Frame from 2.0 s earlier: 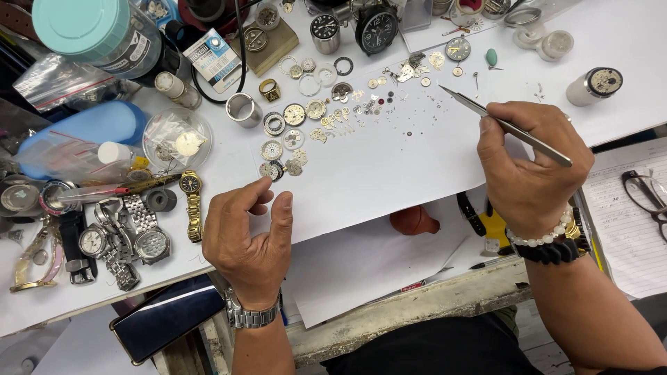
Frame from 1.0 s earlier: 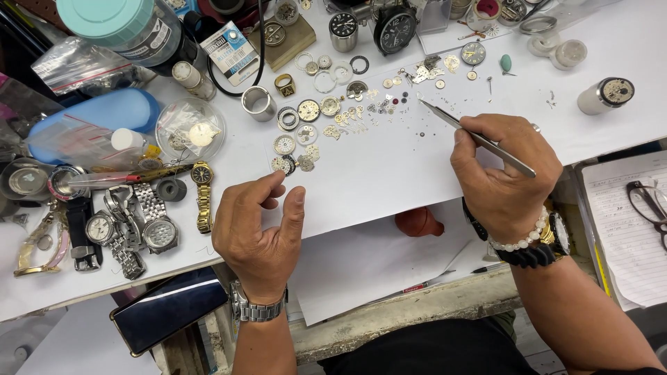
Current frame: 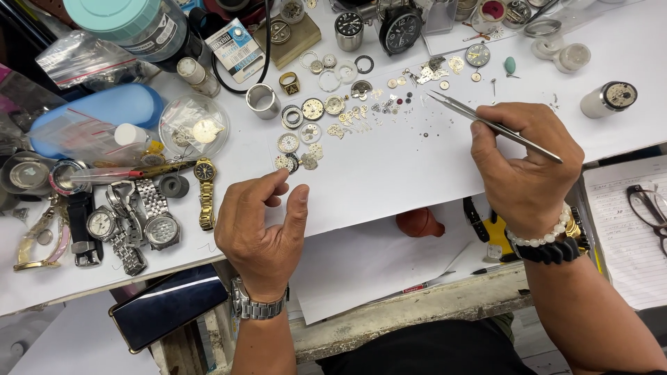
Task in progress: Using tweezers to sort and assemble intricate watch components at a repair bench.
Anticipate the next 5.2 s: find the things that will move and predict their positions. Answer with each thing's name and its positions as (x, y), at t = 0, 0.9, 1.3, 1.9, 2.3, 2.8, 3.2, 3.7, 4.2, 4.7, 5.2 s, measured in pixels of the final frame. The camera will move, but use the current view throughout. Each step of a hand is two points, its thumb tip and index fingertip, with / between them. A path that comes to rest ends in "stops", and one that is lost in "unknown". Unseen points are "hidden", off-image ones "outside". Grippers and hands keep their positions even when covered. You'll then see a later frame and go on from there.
steel tweezers: (496, 127) (511, 138) (476, 139) (507, 184) (522, 245) (595, 221) (498, 165) (473, 149) (484, 145) (468, 107) (481, 140)
left hand: (300, 187)/(284, 176) (300, 187)/(283, 175) (300, 186)/(285, 176) (330, 212)/(299, 186) (410, 267)/(397, 260) (406, 257)/(402, 236) (396, 257)/(393, 234) (396, 261)/(394, 235) stops
right hand: (482, 118)/(483, 112) (498, 126)/(501, 122) (465, 133)/(469, 126) (484, 179)/(483, 174) (499, 244)/(496, 234) (594, 219)/(590, 205) (488, 168)/(485, 157) (462, 150)/(453, 143) (470, 147)/(468, 137) (453, 105)/(454, 102) (466, 142)/(464, 136)

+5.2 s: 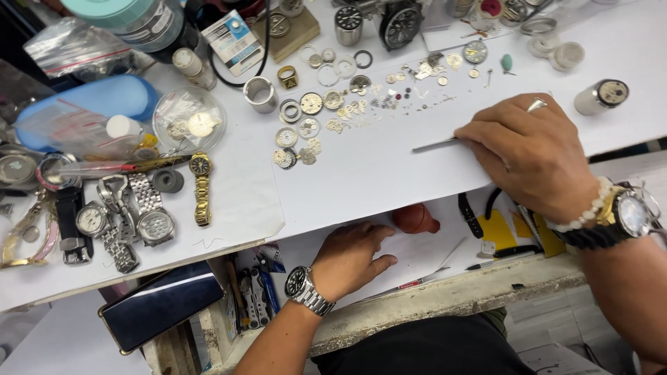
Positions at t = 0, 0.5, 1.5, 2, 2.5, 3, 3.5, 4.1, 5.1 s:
steel tweezers: (477, 135) (518, 125) (482, 133) (470, 133) (474, 132) (463, 128) (478, 133) (470, 119) (556, 135)
left hand: (392, 261)/(391, 234) (393, 262)/(392, 234) (392, 262)/(390, 234) (392, 263)/(390, 234) (392, 262)/(390, 235) (391, 262)/(388, 235) (392, 261)/(389, 234) (391, 260)/(387, 233) (393, 245)/(402, 241)
right hand: (463, 137)/(461, 131) (519, 115)/(518, 108) (486, 125)/(481, 116) (474, 127)/(468, 121) (479, 126)/(474, 118) (465, 121)/(464, 111) (458, 136)/(456, 126) (452, 122)/(451, 117) (551, 130)/(556, 121)

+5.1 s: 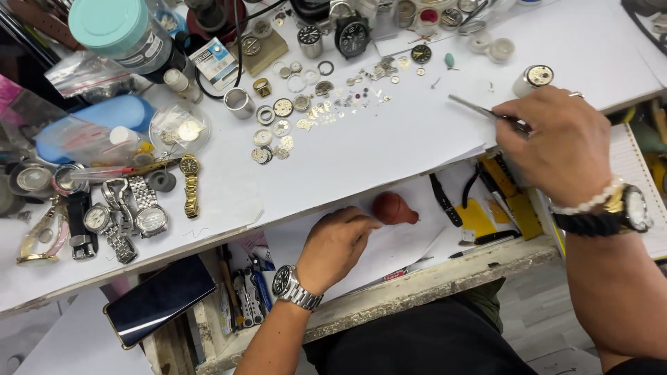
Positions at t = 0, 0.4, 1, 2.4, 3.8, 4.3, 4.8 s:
steel tweezers: (502, 118) (568, 124) (543, 118) (531, 121) (543, 125) (545, 122) (437, 150)
left hand: (368, 230)/(376, 226) (379, 249)/(378, 240) (371, 244)/(372, 235) stops
right hand: (496, 113)/(501, 105) (555, 101)/(557, 83) (531, 113)/(540, 104) (524, 112)/(526, 107) (536, 118)/(543, 113) (536, 112)/(539, 106) (429, 143)/(430, 139)

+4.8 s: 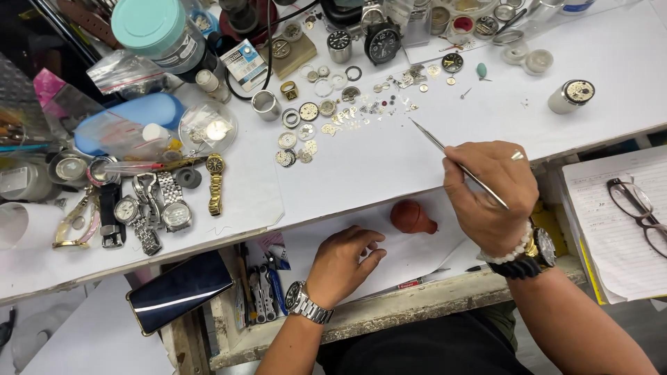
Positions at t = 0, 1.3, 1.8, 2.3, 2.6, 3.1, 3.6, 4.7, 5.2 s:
steel tweezers: (459, 164) (572, 152) (503, 163) (571, 152) (575, 154) (460, 157) (579, 154) (576, 156) (573, 155)
right hand: (450, 156)/(452, 153) (563, 140)/(566, 137) (492, 152)/(499, 148) (565, 145)/(572, 140) (567, 144)/(572, 140) (451, 150)/(456, 148) (571, 145)/(579, 140) (570, 146)/(574, 143) (566, 145)/(569, 142)

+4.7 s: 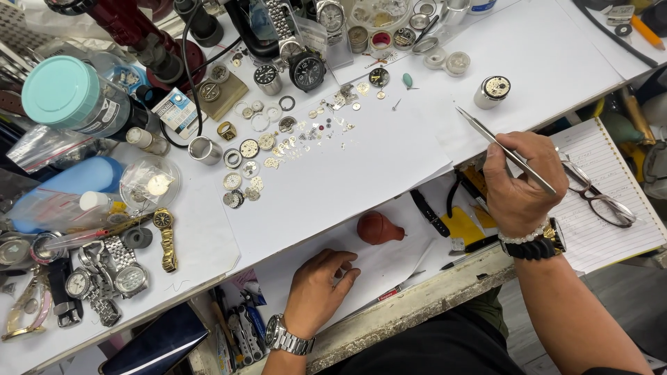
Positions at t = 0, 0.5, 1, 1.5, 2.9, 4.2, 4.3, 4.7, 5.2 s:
steel tweezers: (505, 150) (502, 149) (503, 149) (501, 147) (399, 173) (509, 153) stops
right hand: (498, 142)/(501, 138) (494, 141)/(496, 138) (496, 140)/(497, 139) (494, 140)/(498, 136) (390, 165)/(388, 165) (504, 144)/(506, 139) stops

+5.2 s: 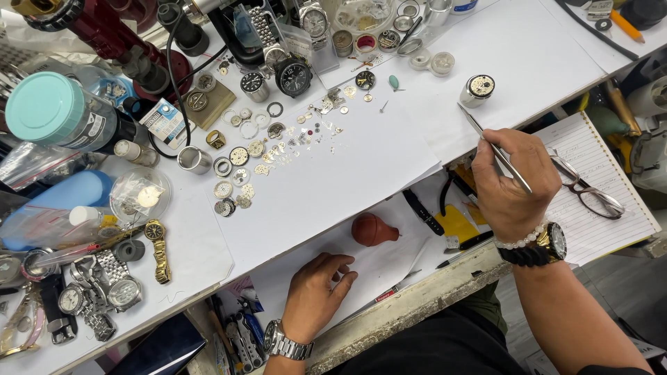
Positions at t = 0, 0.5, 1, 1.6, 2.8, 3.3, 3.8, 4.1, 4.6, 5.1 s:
steel tweezers: (495, 148) (496, 148) (465, 163) (368, 177) (475, 140) (478, 140) (362, 186) (363, 175) (378, 175) (525, 86)
right hand: (489, 138)/(490, 134) (490, 139)/(491, 133) (455, 153)/(455, 148) (361, 168)/(357, 169) (468, 132)/(472, 128) (471, 133)/(474, 129) (353, 177)/(350, 177) (353, 167)/(349, 166) (369, 170)/(368, 166) (476, 100)/(504, 77)

